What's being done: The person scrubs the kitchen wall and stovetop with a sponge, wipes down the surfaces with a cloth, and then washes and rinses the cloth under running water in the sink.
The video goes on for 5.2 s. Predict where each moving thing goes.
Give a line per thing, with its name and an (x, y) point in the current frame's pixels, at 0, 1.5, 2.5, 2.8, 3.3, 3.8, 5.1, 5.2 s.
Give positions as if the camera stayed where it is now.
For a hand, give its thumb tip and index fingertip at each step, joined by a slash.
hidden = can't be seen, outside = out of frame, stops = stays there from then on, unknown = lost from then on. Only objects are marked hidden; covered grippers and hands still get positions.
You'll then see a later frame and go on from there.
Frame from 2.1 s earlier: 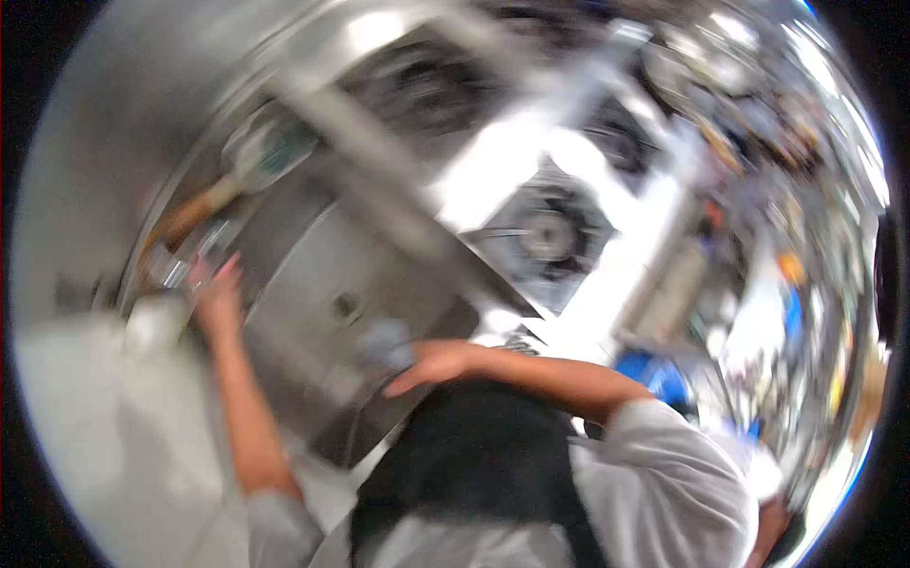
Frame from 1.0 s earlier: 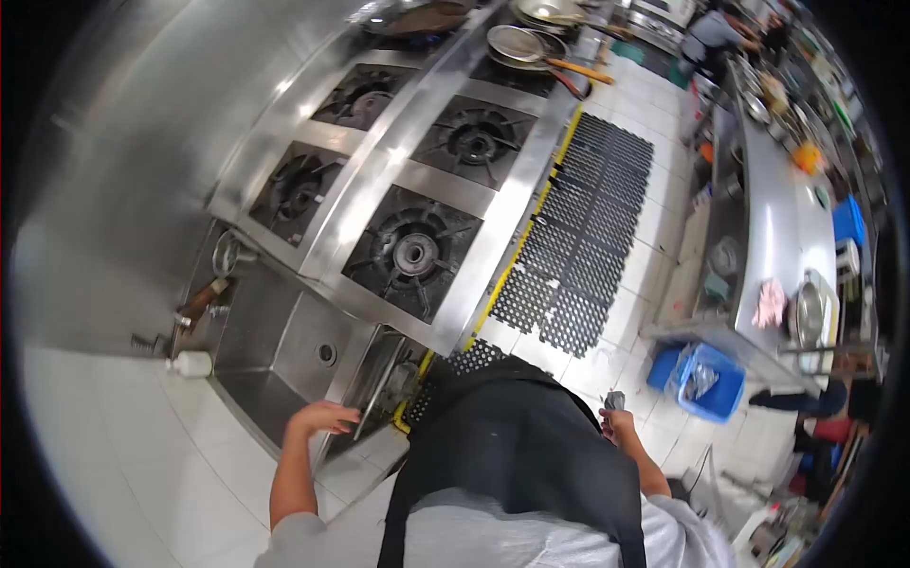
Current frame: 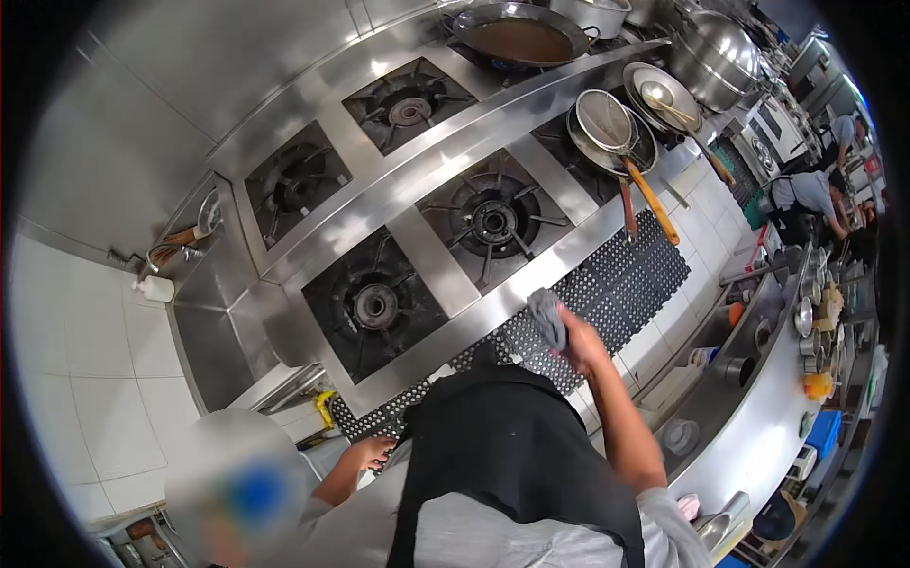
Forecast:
gray cloth: (546, 317) (577, 190) stops
green scouring sponge: (229, 307) (229, 307) (211, 236) (207, 217) (193, 214) (222, 218) stops
left hand: (394, 443)/(396, 442) (274, 368)/(271, 366) (272, 354)/(271, 356) stops
right hand: (560, 305)/(544, 317) (320, 197)/(315, 187) (225, 212)/(226, 208) (208, 204)/(206, 194) (189, 202)/(185, 197) (226, 216)/(220, 218) (226, 217)/(230, 213) (213, 214)/(215, 210)

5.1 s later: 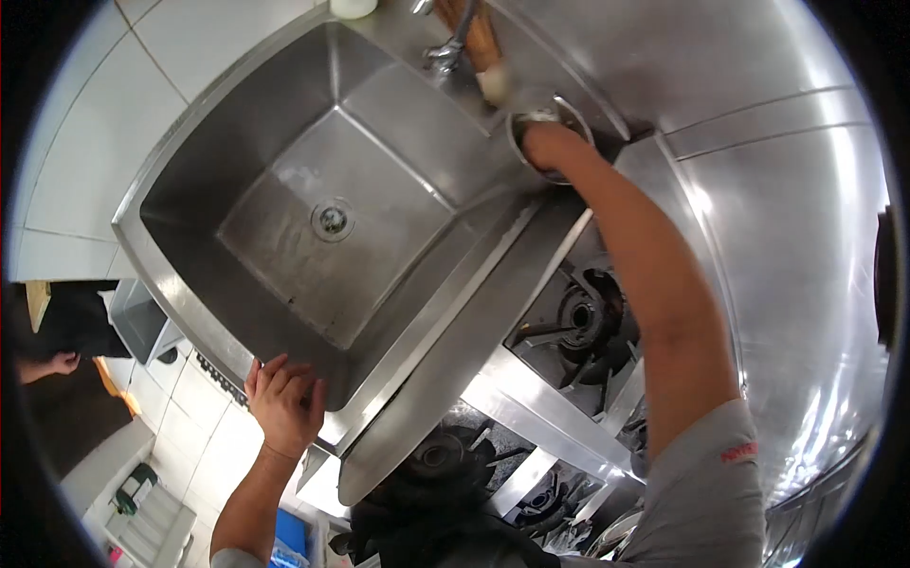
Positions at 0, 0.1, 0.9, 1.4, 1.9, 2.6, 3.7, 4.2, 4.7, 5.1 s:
green scouring sponge: (534, 122) (535, 121) (731, 185) hidden hidden (779, 371) hidden (815, 411) hidden (794, 387)
left hand: (316, 383)/(313, 380) (316, 385)/(313, 382) (319, 391)/(315, 386) (508, 352)/(491, 291) (519, 319)/(516, 291) (500, 305)/(461, 314) (500, 301)/(457, 305) (496, 303)/(454, 313) (485, 300)/(455, 303) (507, 312)/(477, 322)
right hand: (533, 145)/(535, 142) (549, 130)/(550, 121) (672, 212)/(704, 176) unknown

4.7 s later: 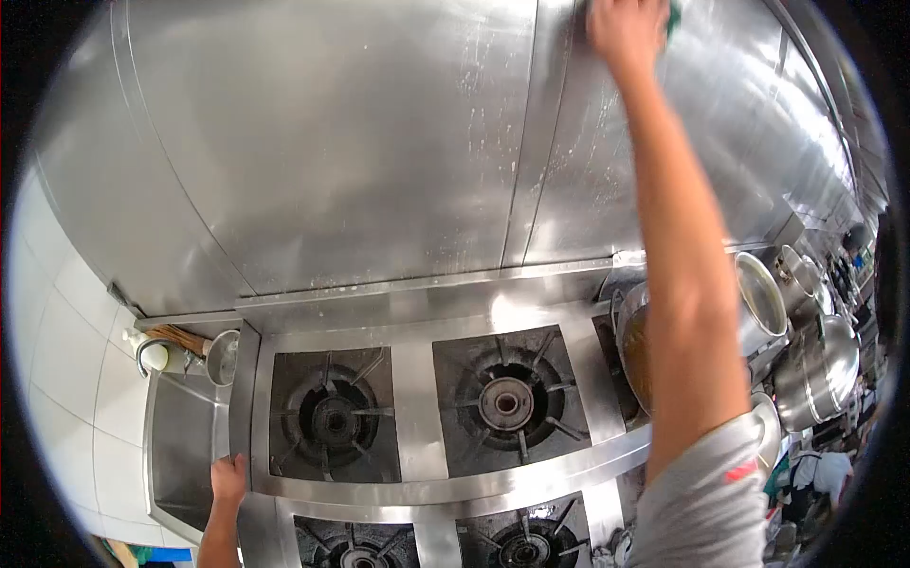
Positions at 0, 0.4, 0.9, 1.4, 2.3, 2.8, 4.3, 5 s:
green scouring sponge: (663, 17) (496, 237) (572, 84) (494, 194) outside outside outside outside
right hand: outside (456, 234)/(500, 205) (513, 76)/(557, 51) (434, 206)/(459, 178) outside outside unknown

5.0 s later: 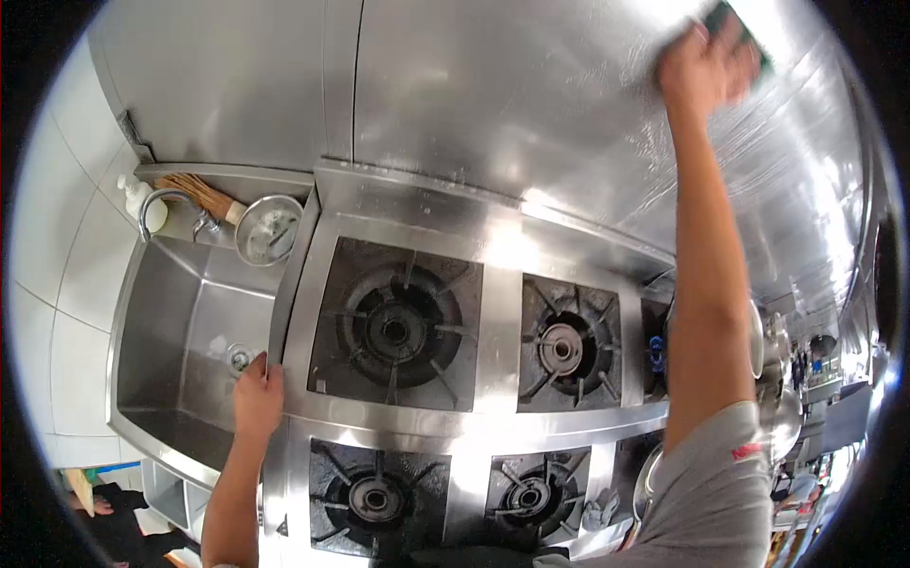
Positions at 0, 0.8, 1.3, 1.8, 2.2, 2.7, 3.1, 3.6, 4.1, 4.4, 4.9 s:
green scouring sponge: (738, 41) (660, 251) (631, 271) (641, 243) (406, 172) (256, 238) (251, 230) (473, 198) (450, 235) (572, 238) (587, 234)
left hand: (275, 371)/(265, 362) (264, 363)/(251, 380) (268, 365)/(257, 388) (271, 366)/(257, 385) (276, 366)/(271, 378) (273, 367)/(276, 368) (275, 367)/(277, 363) (276, 365)/(275, 371) (275, 365)/(271, 378) (272, 369)/(265, 384) (267, 367)/(259, 380)
right hand: (663, 24)/(678, 22) (646, 245)/(657, 244) (637, 233)/(642, 270) (630, 251)/(640, 240) (411, 189)/(408, 180) (266, 227)/(268, 222) (264, 213)/(262, 204) (457, 212)/(469, 193) (461, 226)/(474, 231) (586, 229)/(597, 239) (560, 227)/(589, 226)

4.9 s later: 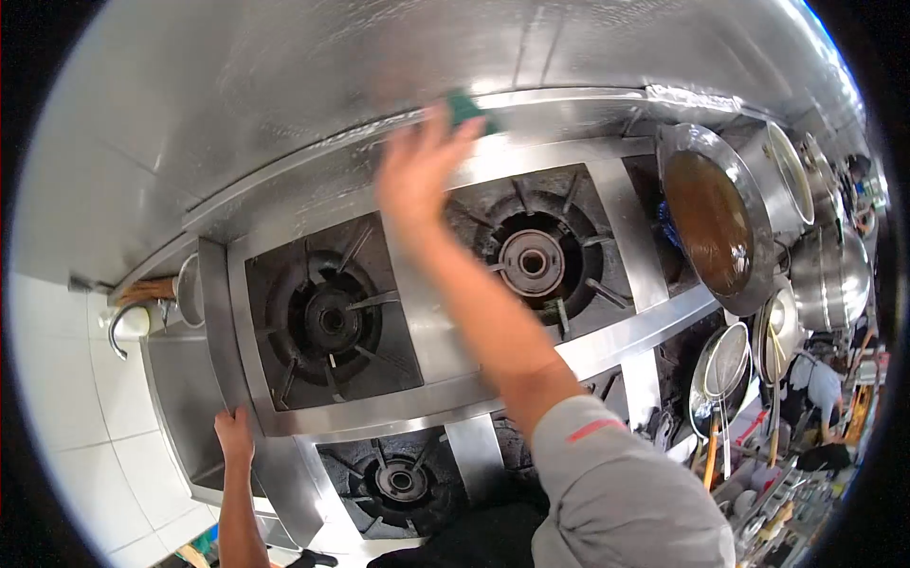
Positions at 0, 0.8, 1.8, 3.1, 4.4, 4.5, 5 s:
green scouring sponge: (468, 115) (560, 147) (602, 169) (459, 391) (393, 225) (411, 286) (640, 346)
left hand: (238, 408)/(240, 420) (239, 408)/(240, 423) (239, 407)/(239, 423) (281, 361)/(279, 364) (244, 415)/(248, 417) (243, 414)/(246, 416) (241, 413)/(240, 423)
right hand: (422, 127)/(467, 103) (570, 138)/(583, 129) (579, 191)/(599, 170) (410, 460)/(426, 391) (357, 296)/(394, 223) (377, 356)/(406, 282) (606, 389)/(639, 351)

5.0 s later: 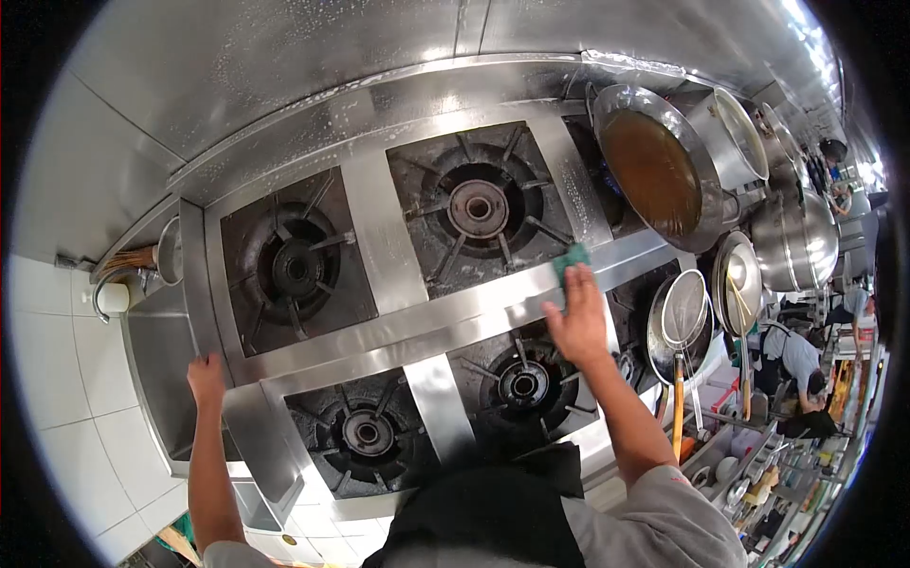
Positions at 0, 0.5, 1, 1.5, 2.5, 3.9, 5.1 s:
green scouring sponge: (572, 264) (529, 105) (210, 208) (245, 363) hidden (135, 169) (536, 77)
left hand: (210, 355)/(209, 367) (211, 361)/(210, 376) (189, 343)/(207, 353) (191, 342)/(211, 355) (189, 351)/(209, 362) (208, 358)/(206, 348) (188, 361)/(193, 368)
right hand: (542, 307)/(571, 271) (510, 113)/(525, 116) (211, 235)/(217, 218) (250, 394)/(235, 382) (166, 251)/(183, 223) (145, 188)/(140, 172) (494, 59)/(532, 77)

